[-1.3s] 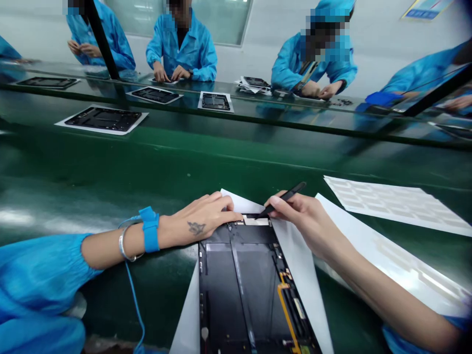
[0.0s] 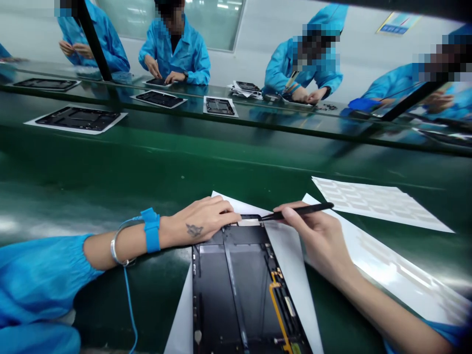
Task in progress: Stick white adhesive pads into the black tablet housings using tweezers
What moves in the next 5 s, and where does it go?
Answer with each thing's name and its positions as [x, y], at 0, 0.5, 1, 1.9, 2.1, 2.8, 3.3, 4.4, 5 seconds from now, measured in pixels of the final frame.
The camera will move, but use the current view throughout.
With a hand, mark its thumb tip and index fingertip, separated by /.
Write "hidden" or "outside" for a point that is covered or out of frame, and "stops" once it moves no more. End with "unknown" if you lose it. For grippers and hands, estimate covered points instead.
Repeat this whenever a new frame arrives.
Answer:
black tweezers: [296, 211] [290, 211] [292, 206] [271, 218] [281, 220] [312, 205] [331, 205] hidden [313, 199]
black tablet housing on white sheet: [244, 289] [244, 289] [244, 289] [244, 289] [244, 289] [244, 289] [244, 289] [230, 297] [216, 133]
left hand: [225, 219]/[237, 223] [223, 220]/[241, 225] [236, 222]/[256, 224] [224, 224]/[237, 229] [224, 224]/[236, 227] [238, 218]/[239, 218] [245, 210]/[249, 215] [220, 212]/[224, 203] [186, 119]/[180, 118]
right hand: [280, 209]/[273, 217] [277, 208]/[274, 219] [281, 202]/[275, 210] [259, 220]/[254, 218] [266, 220]/[262, 221] [298, 199]/[286, 202] [311, 202]/[296, 197] [275, 219]/[265, 218] [301, 186]/[289, 188]

